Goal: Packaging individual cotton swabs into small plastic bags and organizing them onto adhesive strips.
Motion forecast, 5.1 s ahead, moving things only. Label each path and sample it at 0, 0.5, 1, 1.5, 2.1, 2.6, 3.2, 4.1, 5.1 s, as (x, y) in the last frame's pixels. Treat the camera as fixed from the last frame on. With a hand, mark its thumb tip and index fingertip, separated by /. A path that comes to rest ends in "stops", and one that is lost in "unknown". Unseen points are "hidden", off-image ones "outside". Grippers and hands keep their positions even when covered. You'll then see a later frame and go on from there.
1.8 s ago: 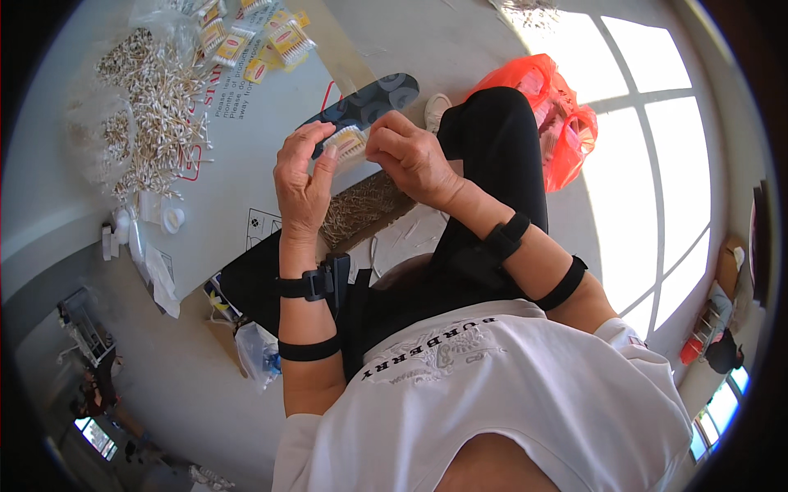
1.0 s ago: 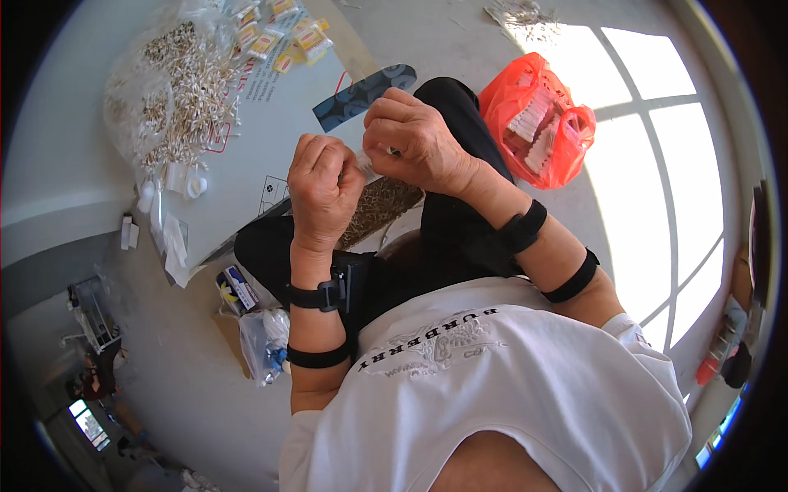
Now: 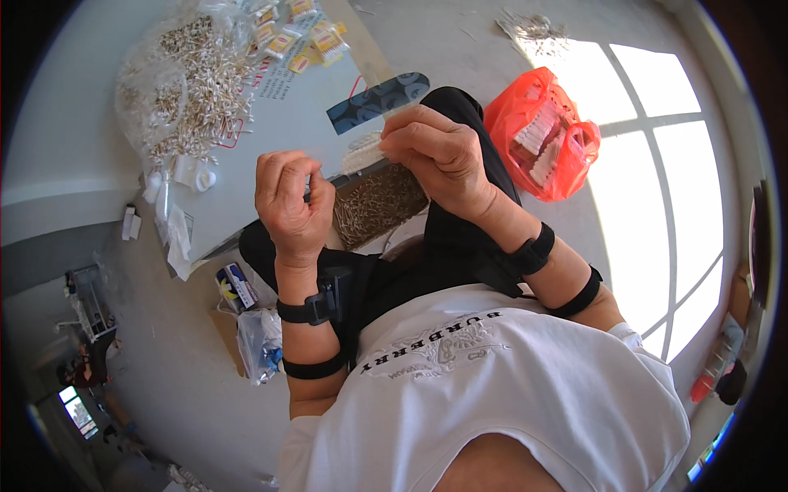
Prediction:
small bag of cotton swabs with yellow label: (363, 153) (361, 146) (370, 146) (375, 161) (377, 169) (374, 172) (375, 161) (373, 166) (373, 167)
left hand: (317, 172)/(319, 168) (325, 143)/(356, 145) (376, 166)/(357, 146) (399, 171)/(377, 142) (401, 174)/(379, 151) (406, 179)/(384, 149) (358, 179)/(354, 145) (356, 181)/(356, 151) (359, 185)/(358, 153)
right hand: (394, 151)/(389, 150) (399, 163)/(391, 156) (387, 166)/(378, 143) (390, 173)/(376, 144) (393, 177)/(374, 153) (387, 177)/(376, 155) (386, 177)/(377, 152) (398, 173)/(379, 150) (393, 173)/(379, 151)

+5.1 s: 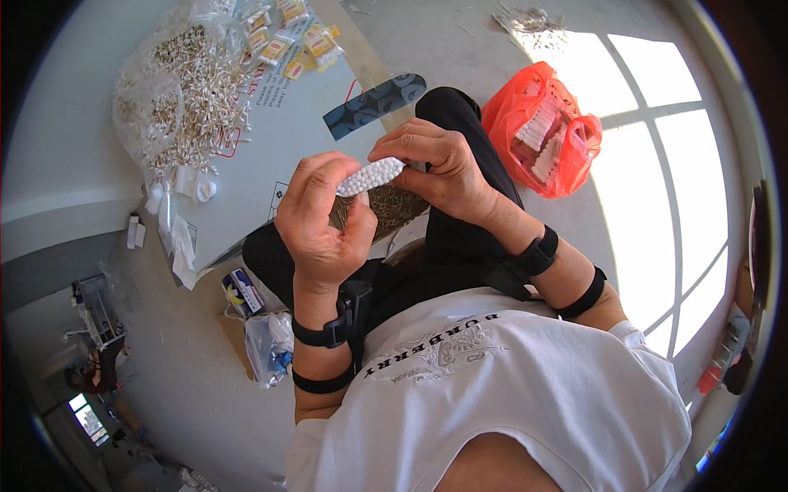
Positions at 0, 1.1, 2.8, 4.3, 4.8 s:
left hand: (356, 196)/(354, 164) (354, 187)/(354, 160) (358, 187)/(355, 161) (344, 176)/(340, 150) (347, 179)/(344, 166)
right hand: (391, 180)/(375, 160) (388, 184)/(377, 160) (388, 183)/(376, 160) (377, 193)/(379, 181) (379, 194)/(379, 184)

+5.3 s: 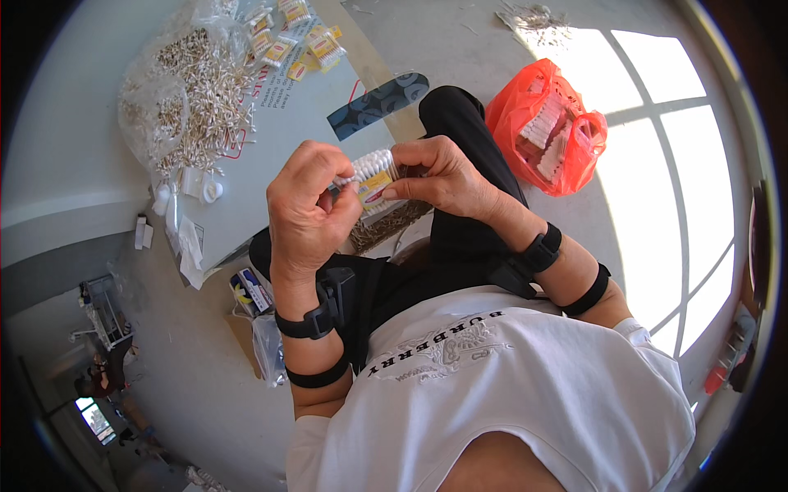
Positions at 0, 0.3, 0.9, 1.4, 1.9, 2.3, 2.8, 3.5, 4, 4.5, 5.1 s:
small bag of cotton swabs with yellow label: (374, 178) (374, 179) (369, 173) (369, 174) (370, 174) (370, 175) (374, 179) (378, 177) (377, 176) (362, 149) (369, 147)
left hand: (345, 184)/(344, 173) (349, 183)/(346, 177) (354, 188)/(350, 175) (355, 189)/(353, 168) (361, 189)/(356, 168) (361, 191)/(361, 164) (379, 186)/(374, 162) (391, 185)/(375, 161) (376, 193)/(370, 155) (359, 154)/(363, 135) (367, 146)/(368, 135)
right hand: (382, 198)/(384, 186) (382, 198)/(382, 184) (390, 190)/(381, 168) (391, 190)/(381, 167) (392, 187)/(380, 162) (392, 185)/(379, 163) (394, 182)/(377, 159) (399, 181)/(379, 160) (406, 176)/(383, 156) (374, 154)/(371, 140) (382, 153)/(371, 140)

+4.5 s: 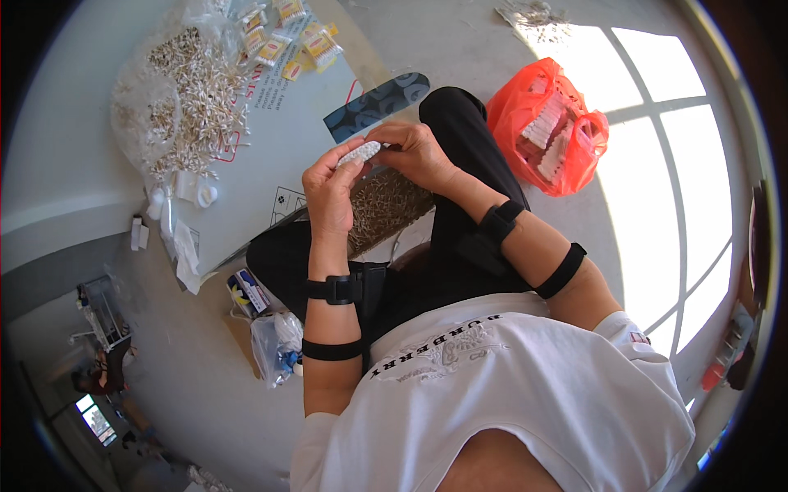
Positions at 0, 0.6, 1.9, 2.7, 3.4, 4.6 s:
small bag of cotton swabs with yellow label: (359, 154) (367, 151) (365, 150) (362, 149) (360, 152) (378, 143)
left hand: (357, 159)/(361, 139) (365, 149)/(365, 138) (350, 150)/(356, 143) (359, 157)/(357, 140) (368, 155)/(359, 147) (374, 157)/(373, 132)
right hand: (373, 159)/(369, 144) (380, 157)/(368, 143) (383, 153)/(373, 142) (380, 154)/(373, 143) (370, 166)/(371, 159) (382, 128)/(378, 136)

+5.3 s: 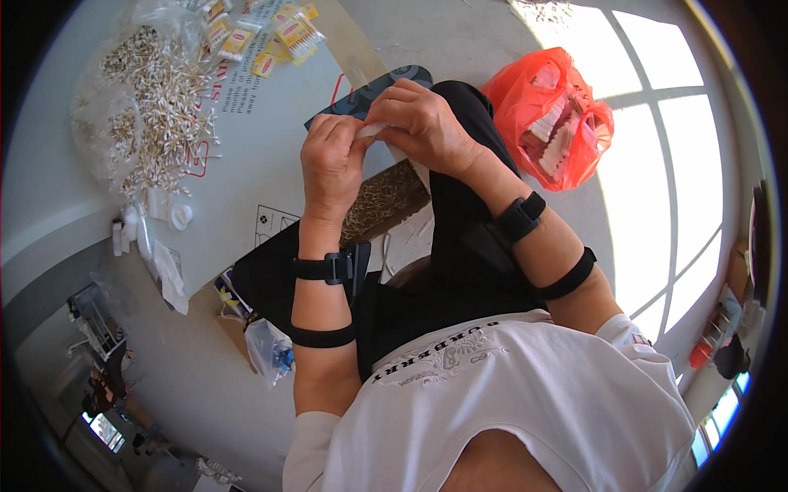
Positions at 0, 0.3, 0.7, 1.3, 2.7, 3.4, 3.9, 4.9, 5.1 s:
small bag of cotton swabs with yellow label: (371, 130) (366, 126) (372, 130) (374, 129) hidden (356, 139) (348, 136) (232, 11) (232, 11)
left hand: (369, 137)/(364, 125) (369, 133)/(358, 121) (372, 132)/(361, 121) (369, 136)/(363, 123) (404, 105)/(381, 62) (303, 106)/(292, 92) (360, 148)/(353, 140) (360, 197)/(338, 179) (417, 226)/(383, 193)
right hand: (384, 135)/(373, 121) (381, 133)/(375, 113) (378, 133)/(373, 120) (385, 137)/(378, 117) (400, 84)/(397, 78) (405, 112)/(403, 109) (348, 140)/(353, 135) (274, 142)/(274, 140) (305, 109)/(305, 109)

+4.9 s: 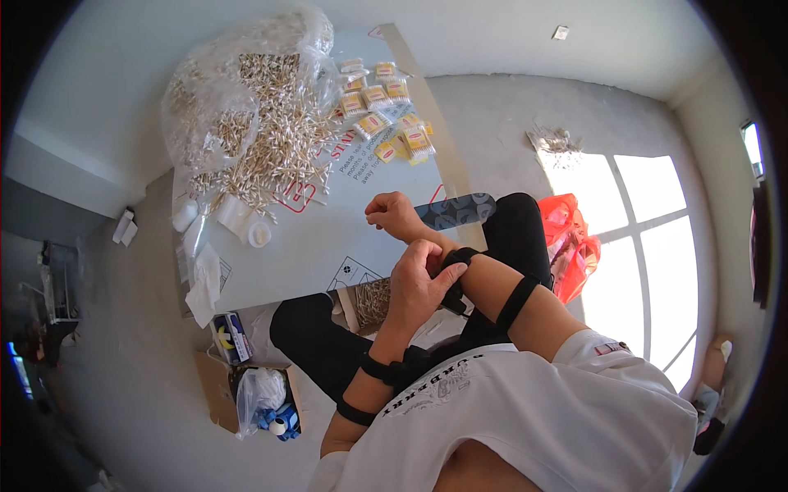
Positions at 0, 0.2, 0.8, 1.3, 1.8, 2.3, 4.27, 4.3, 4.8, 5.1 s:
small bag of cotton swabs with yellow label: (416, 140) (416, 140) (416, 140) (416, 140) (409, 143) (430, 113) (417, 104) stops
left hand: (458, 266)/(442, 252) (491, 289)/(478, 264) (526, 295)/(527, 266) (525, 283)/(527, 257) (406, 167)/(401, 154) (393, 190)/(388, 175) (329, 229)/(316, 217) (327, 230)/(314, 218) (341, 211)/(340, 202) (319, 191)/(317, 187)
right hand: (368, 215)/(368, 213) (402, 199)/(401, 199) (455, 210)/(454, 203) (470, 197)/(466, 198) (404, 159)/(416, 162) (427, 121)/(438, 124) (385, 226)/(381, 210) (387, 228)/(384, 210) (385, 232)/(387, 217) (384, 232)/(387, 216)

